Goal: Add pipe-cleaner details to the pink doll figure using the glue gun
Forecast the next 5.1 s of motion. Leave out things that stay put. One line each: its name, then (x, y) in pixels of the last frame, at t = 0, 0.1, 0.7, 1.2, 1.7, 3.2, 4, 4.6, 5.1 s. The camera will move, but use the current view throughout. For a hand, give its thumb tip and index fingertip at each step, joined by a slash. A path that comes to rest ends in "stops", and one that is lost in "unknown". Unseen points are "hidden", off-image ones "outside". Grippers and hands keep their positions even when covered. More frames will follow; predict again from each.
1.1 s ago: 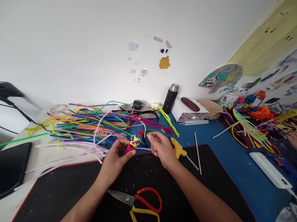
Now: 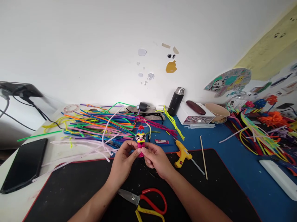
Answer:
pink pipe-cleaner doll: (141, 141) (142, 141) (135, 156) (135, 156) (136, 154) (137, 155) (137, 155) (141, 147) (140, 148)
left hand: (142, 148)/(138, 147) (140, 146)/(138, 148) (128, 138)/(133, 138) (131, 139)/(135, 141) (131, 139)/(134, 142) (131, 141)/(134, 141) (128, 136)/(134, 136) (144, 158)/(144, 151) (143, 157)/(143, 149)
right hand: (142, 147)/(139, 147) (141, 148)/(140, 149) (135, 162)/(135, 164) (136, 162)/(134, 164) (138, 159)/(135, 162) (139, 160)/(137, 162) (139, 159)/(136, 161) (142, 152)/(137, 152) (141, 153)/(135, 153)

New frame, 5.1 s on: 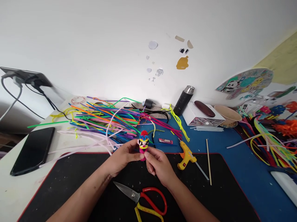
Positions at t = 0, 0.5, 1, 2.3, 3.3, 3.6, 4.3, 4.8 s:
pink pipe-cleaner doll: (143, 146) (143, 146) (139, 138) (145, 147) stops
left hand: (146, 156)/(146, 147) (147, 155)/(147, 146) (142, 146)/(141, 141) (140, 149)/(144, 143) (142, 148)/(143, 144) stops
right hand: (144, 151)/(138, 150) (145, 152)/(139, 147) (155, 143)/(150, 143) (160, 142)/(158, 144) (158, 141)/(159, 145) stops

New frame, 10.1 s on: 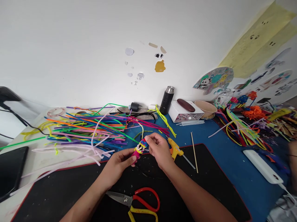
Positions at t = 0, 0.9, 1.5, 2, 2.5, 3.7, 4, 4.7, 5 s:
pink pipe-cleaner doll: (139, 150) (136, 146) (136, 146) (137, 147) (137, 148) (137, 148) (135, 146) (133, 142) (133, 143)
left hand: (140, 156)/(142, 152) (135, 153)/(136, 150) (135, 152)/(136, 148) (137, 154)/(139, 149) (138, 154)/(140, 150) (138, 154)/(140, 148) (135, 153)/(136, 148) (133, 150)/(134, 146) (133, 150)/(134, 145)
right hand: (146, 135)/(147, 141) (148, 136)/(143, 135) (144, 138)/(142, 136) (143, 139)/(141, 137) (143, 139)/(141, 137) (141, 139)/(141, 138) (143, 138)/(140, 136) (141, 141)/(137, 141) (138, 144)/(136, 145)

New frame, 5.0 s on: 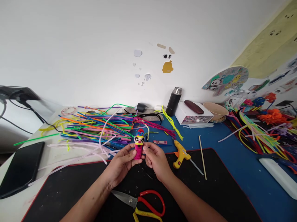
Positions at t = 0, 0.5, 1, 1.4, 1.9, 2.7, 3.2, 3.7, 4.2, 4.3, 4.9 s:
pink pipe-cleaner doll: (139, 144) (138, 143) (141, 146) (144, 148) (141, 148) (135, 145) (135, 144) (139, 144) stops
left hand: (139, 151)/(140, 146) (139, 150)/(138, 146) (140, 152)/(140, 148) (142, 156)/(142, 151) (139, 155)/(142, 151) (132, 153)/(138, 148) (133, 151)/(138, 147) (137, 151)/(139, 147) stops
right hand: (144, 145)/(141, 146) (143, 146)/(140, 147) (153, 134)/(150, 134) (150, 133)/(147, 134) (155, 135)/(151, 137) (155, 139)/(150, 142) (154, 140)/(150, 143) (155, 138)/(150, 139) (152, 138)/(146, 137) stops

